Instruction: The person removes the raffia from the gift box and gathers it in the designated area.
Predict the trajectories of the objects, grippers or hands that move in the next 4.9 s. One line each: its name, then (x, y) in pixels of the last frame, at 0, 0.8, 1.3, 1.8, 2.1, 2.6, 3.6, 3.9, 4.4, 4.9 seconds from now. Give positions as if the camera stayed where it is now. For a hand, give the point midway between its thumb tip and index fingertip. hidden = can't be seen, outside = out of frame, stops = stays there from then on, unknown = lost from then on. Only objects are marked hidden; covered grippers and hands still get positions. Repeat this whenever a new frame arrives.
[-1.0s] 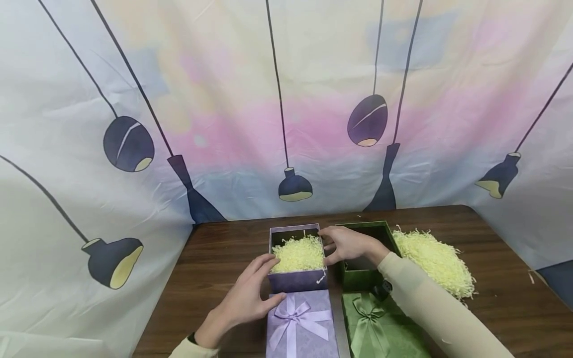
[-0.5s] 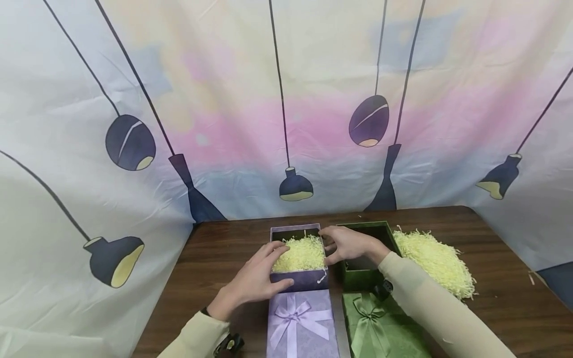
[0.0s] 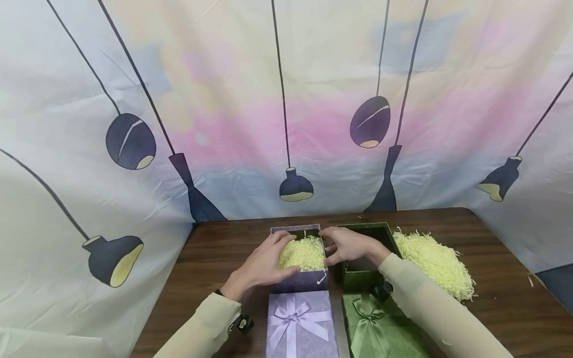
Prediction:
left hand: (290, 253) (298, 250) (301, 252) (303, 255) (304, 257) (305, 258) (307, 259) (305, 260) (303, 261) (300, 256)

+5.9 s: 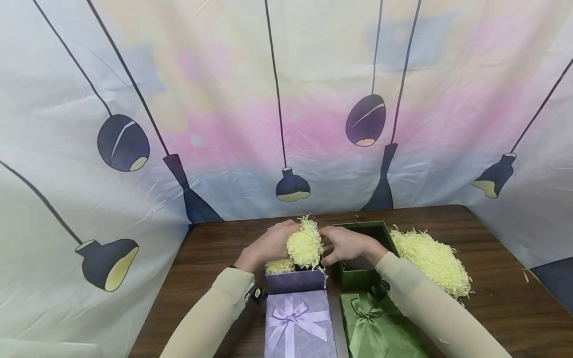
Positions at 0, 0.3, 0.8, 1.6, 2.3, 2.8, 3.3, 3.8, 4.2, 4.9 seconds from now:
bunch of pale yellow raffia: (303, 247) (299, 244) (290, 240) (269, 235) (255, 239) (247, 246) (246, 256) (247, 263) (247, 267) (248, 269)
left hand: (296, 246) (294, 243) (283, 236) (255, 227) (241, 234) (236, 241) (237, 253) (239, 261) (242, 266) (241, 267)

